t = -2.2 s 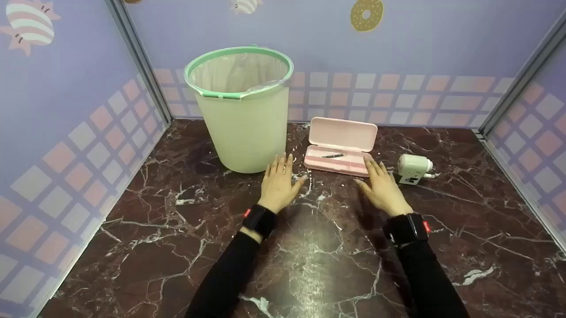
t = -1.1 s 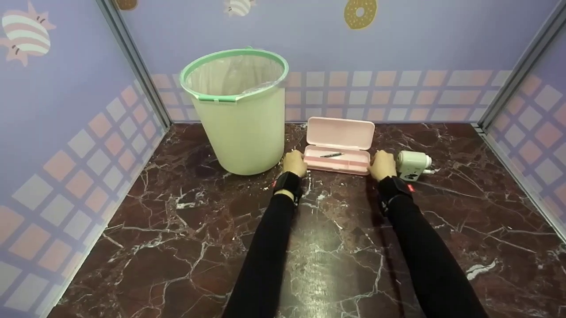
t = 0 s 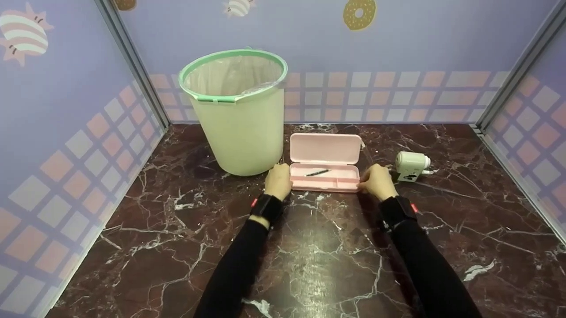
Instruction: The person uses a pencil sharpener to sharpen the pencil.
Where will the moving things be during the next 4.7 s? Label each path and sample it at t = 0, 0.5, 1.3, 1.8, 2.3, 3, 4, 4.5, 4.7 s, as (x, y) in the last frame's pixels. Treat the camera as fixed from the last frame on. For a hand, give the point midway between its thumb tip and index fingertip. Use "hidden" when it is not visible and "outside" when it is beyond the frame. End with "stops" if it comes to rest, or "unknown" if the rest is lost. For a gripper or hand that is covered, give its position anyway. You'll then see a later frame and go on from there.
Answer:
pink pencil case: (325, 164) (316, 177) stops
short dark pencil: (317, 173) (317, 173) (317, 173) (306, 188) (308, 188) (310, 184) (305, 175) stops
left hand: (286, 176) (277, 187) (276, 183) (298, 184) (297, 181) (297, 180) (294, 174) stops
right hand: (357, 181) (351, 193) (350, 195) (349, 194) (350, 192) (350, 192) (351, 192) (375, 163) (386, 158)

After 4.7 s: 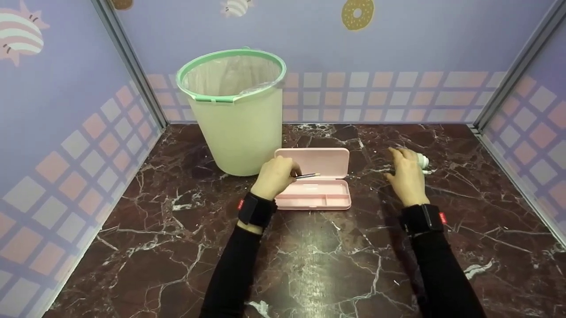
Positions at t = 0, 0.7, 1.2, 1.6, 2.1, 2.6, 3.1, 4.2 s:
short dark pencil: (307, 176) (305, 175) (305, 175) (304, 177) (304, 178) (308, 181) (328, 190) (348, 189)
white hand-crank pencil sharpener: (418, 163) (404, 165) (404, 168) (399, 176) (389, 186) (372, 194) (366, 196) (367, 196)
left hand: (294, 175) (294, 174) (294, 175) (294, 176) (295, 177) (298, 179) (316, 185) (335, 184)
right hand: (384, 158) (398, 157) (396, 158) (391, 167) (383, 177) (367, 184) (362, 187) (362, 184)

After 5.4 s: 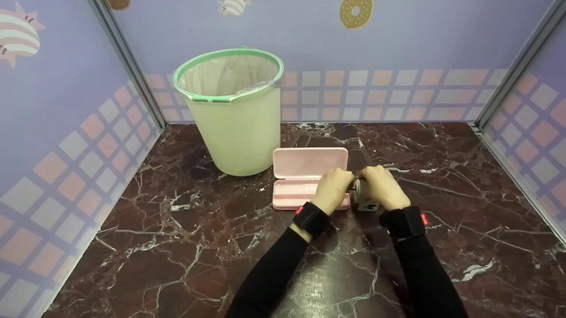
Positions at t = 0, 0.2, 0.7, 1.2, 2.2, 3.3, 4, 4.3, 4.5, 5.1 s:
short dark pencil: (351, 188) (352, 188) (344, 188) (337, 189) stops
white hand-crank pencil sharpener: (364, 195) (365, 195) (370, 193) (378, 193) stops
left hand: (346, 181) (345, 182) (359, 183) (372, 188) stops
right hand: (356, 185) (357, 184) (375, 185) (386, 201) (393, 208) (394, 187) (390, 174) unknown

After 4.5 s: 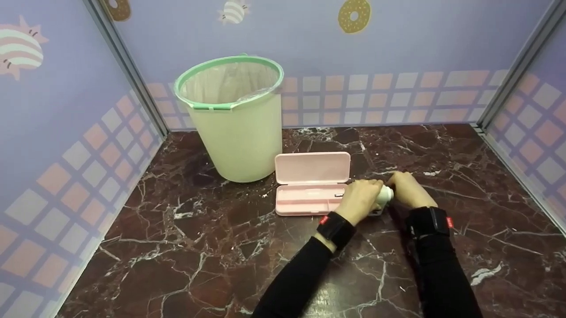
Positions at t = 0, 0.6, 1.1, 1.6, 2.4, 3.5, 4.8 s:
right hand: (385, 193) (393, 212) (398, 209) (396, 192) (387, 173) (393, 211) (393, 203)

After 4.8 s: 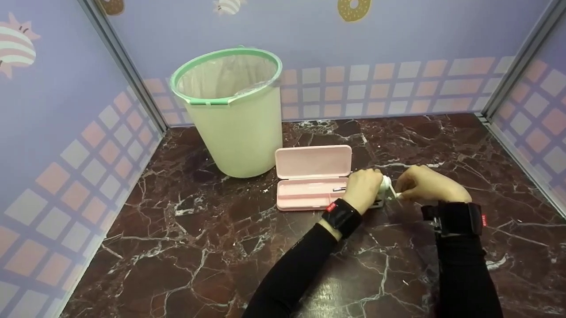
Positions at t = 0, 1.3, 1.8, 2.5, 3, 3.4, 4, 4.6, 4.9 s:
right hand: (396, 196) (395, 180) (390, 167) (386, 165) (384, 173) (387, 190) (394, 205) (398, 203) (399, 201)

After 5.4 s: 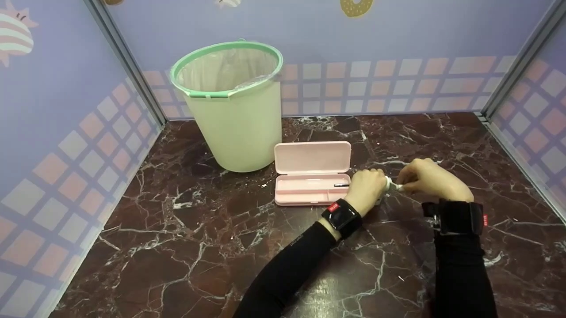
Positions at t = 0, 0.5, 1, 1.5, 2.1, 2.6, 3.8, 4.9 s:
right hand: (395, 187) (393, 175) (392, 168) (388, 162) (384, 169) (385, 184) (394, 201) (398, 184)

